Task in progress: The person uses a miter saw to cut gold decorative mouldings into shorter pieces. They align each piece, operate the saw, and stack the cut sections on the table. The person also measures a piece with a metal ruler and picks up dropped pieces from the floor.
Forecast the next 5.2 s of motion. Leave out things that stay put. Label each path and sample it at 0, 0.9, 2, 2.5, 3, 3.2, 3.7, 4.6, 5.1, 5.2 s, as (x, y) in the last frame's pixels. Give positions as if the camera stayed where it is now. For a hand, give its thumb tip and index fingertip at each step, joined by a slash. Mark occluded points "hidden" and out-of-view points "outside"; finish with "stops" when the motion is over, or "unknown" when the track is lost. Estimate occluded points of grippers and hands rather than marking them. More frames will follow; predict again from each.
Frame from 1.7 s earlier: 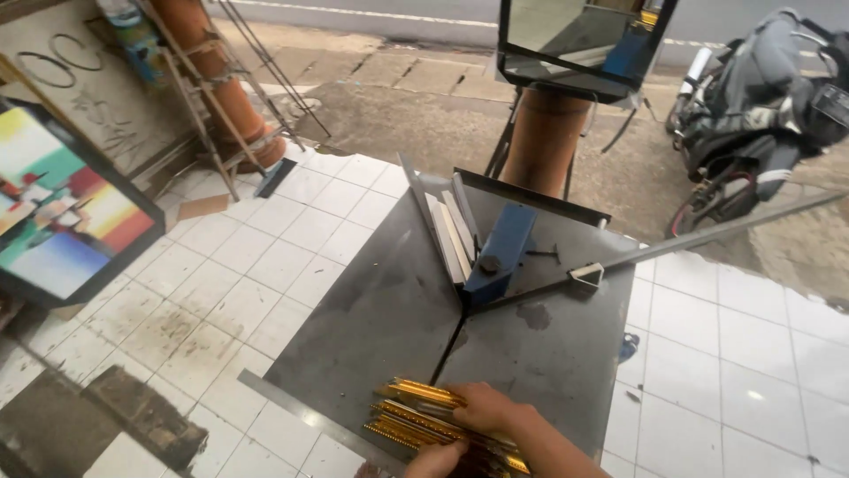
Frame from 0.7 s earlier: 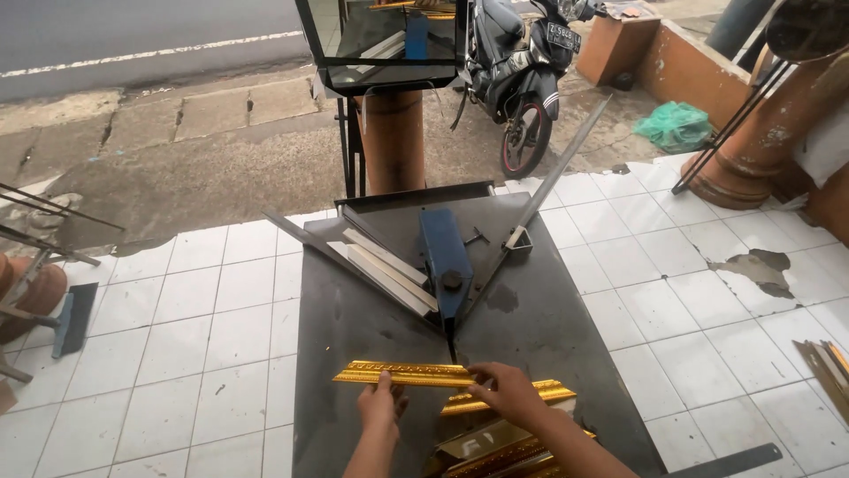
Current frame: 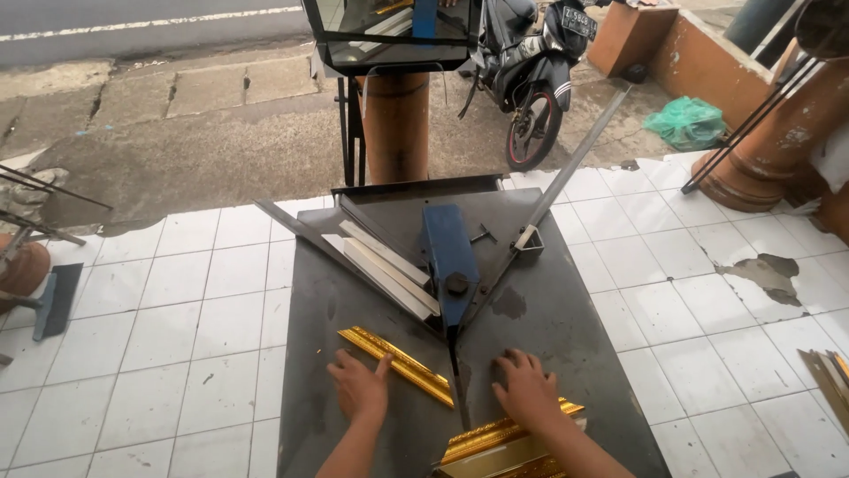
gold moulding piece: (397, 365) (405, 332) (406, 317) (402, 308) (405, 327) (400, 303) (403, 317) (428, 370) (469, 381) (481, 384)
miter saw table with blue guard: (454, 335) (452, 336) (449, 320) (444, 310) (449, 330) (444, 307) (446, 320) (449, 341) stops
left hand: (390, 353)/(343, 355) (439, 381)/(409, 328) (417, 358)/(410, 315) (413, 352)/(407, 306) (421, 372)/(410, 323) (411, 348)/(406, 303) (415, 361)/(408, 317) (450, 364)/(441, 357) (472, 391)/(467, 378) (486, 395)/(481, 381)
right hand: (493, 384)/(495, 359) (488, 378)/(508, 333) (487, 359)/(504, 322) (485, 348)/(500, 313) (490, 370)/(508, 329) (481, 342)/(501, 309) (486, 359)/(504, 323) (490, 336)/(482, 336) (537, 319)/(552, 356) (533, 338)/(528, 352)

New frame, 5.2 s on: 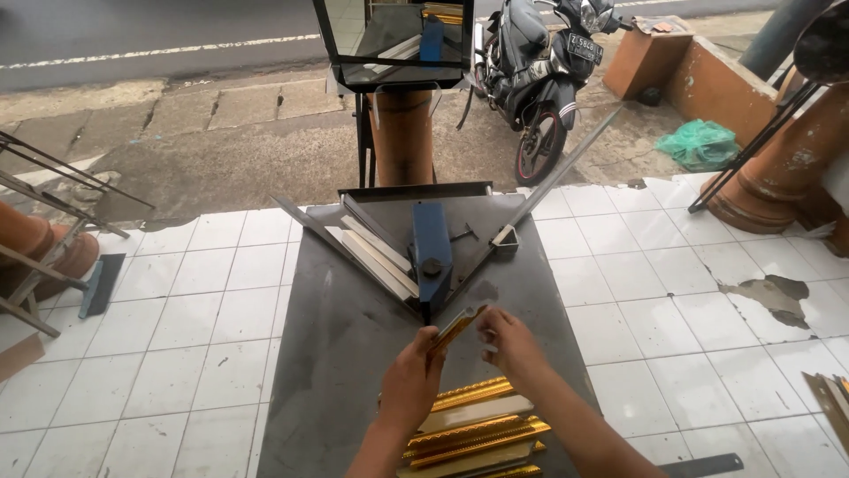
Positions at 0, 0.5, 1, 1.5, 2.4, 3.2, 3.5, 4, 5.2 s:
gold moulding piece: (438, 343) (477, 356) (436, 384) (472, 386) outside outside outside outside (684, 279)
long metal ruler: (698, 467) (698, 467) (698, 467) (698, 467) (698, 467) (698, 467) outside outside outside
left hand: (441, 352)/(439, 340) (478, 369)/(481, 342) (453, 376)/(448, 346) (484, 381)/(472, 364) outside outside outside outside (691, 220)/(714, 261)
right hand: (484, 308)/(480, 318) (518, 296)/(503, 320) (534, 341)/(506, 339) (539, 349)/(514, 351) outside outside outside outside outside

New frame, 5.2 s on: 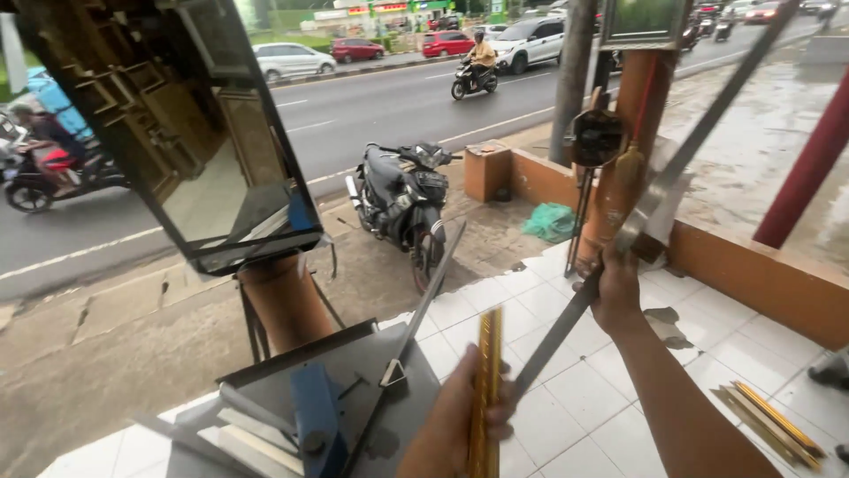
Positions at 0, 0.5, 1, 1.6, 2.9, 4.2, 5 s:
gold moulding piece: (487, 396) (293, 384) outside outside outside outside outside
long metal ruler: (643, 212) (294, 366) outside outside outside outside outside
left hand: (474, 340)/(503, 370) (238, 371)/(256, 357) outside outside outside outside outside
right hand: (609, 235)/(603, 243) (375, 366)/(414, 380) outside (284, 457)/(288, 433) outside outside outside

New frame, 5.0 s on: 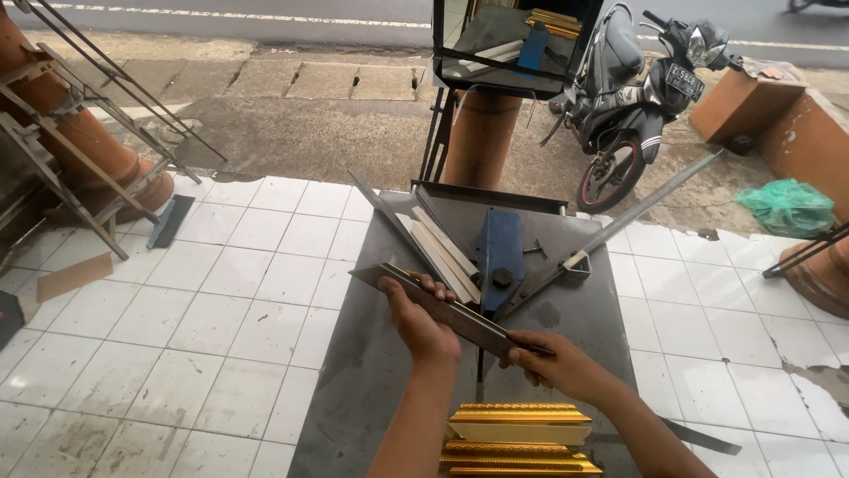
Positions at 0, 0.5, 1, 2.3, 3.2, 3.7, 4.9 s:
gold moulding piece: (442, 303) (443, 300) (434, 306) (437, 320) (437, 318) (434, 314) (354, 445)
long metal ruler: (533, 361) (538, 362) (557, 369) (592, 396) (591, 395) (581, 387) (532, 470)
black pen: (532, 347) (533, 346) (539, 332) (544, 288) (543, 290) (537, 286) outside
left hand: (382, 280)/(419, 280) (381, 278)/(418, 279) (372, 290)/(404, 287) (374, 311)/(406, 306) (377, 309)/(408, 304) (375, 305)/(406, 300) (289, 448)/(320, 440)
right hand: (511, 353)/(494, 349) (511, 352)/(494, 345) (517, 328)/(507, 315) (504, 323)/(500, 328) (504, 323)/(501, 329) (502, 319)/(499, 327) outside/(549, 474)

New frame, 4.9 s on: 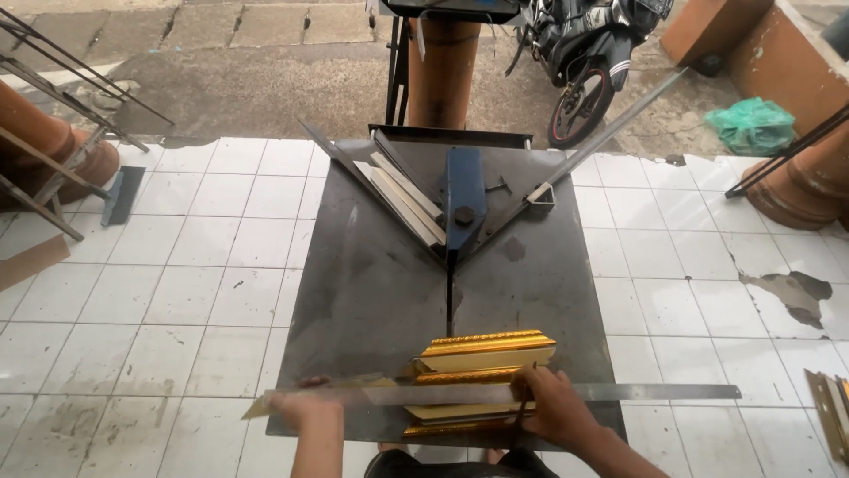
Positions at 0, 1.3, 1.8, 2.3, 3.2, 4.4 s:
gold moulding piece: (332, 392) (395, 362) (445, 399) (483, 348) (498, 269) (484, 260)
long metal ruler: (497, 393) (509, 430) (608, 303) stops
black pen: (520, 412) hidden (547, 373) (564, 357) hidden hidden
left hand: (266, 401)/(296, 390) (397, 378)/(394, 361) (464, 357)/(454, 343) (476, 278)/(500, 291) (403, 290)/(400, 272) (407, 301)/(396, 262)
right hand: (522, 421)/(519, 395) (488, 432)/(482, 413) (535, 377)/(541, 371) (574, 356)/(598, 360) (495, 270)/(502, 277) (471, 271)/(491, 249)

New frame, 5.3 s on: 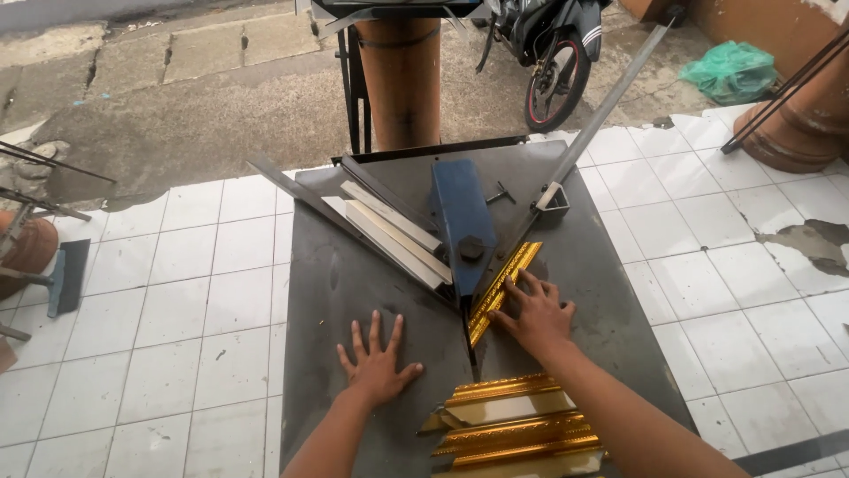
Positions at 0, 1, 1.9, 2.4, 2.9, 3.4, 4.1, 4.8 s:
gold moulding piece: (503, 292) (513, 306) (506, 306) (506, 308) (502, 293) (498, 276) (505, 308) (497, 268)
miter saw table with blue guard: (466, 312) (466, 323) (467, 328) (467, 329) (464, 313) (461, 291) (468, 327) (460, 284)
left hand: (422, 365)/(398, 317) (421, 376)/(398, 326) (422, 385)/(398, 333) (422, 386)/(399, 334) (420, 366)/(398, 318) (418, 344)/(397, 299) (423, 382)/(399, 332) (418, 335)/(397, 291)
right hand: (489, 314)/(507, 278) (516, 317)/(505, 303) (503, 328)/(509, 286) (505, 328)/(509, 290) (515, 308)/(508, 275) (513, 289)/(502, 260) (502, 323)/(509, 291) (516, 282)/(499, 253)

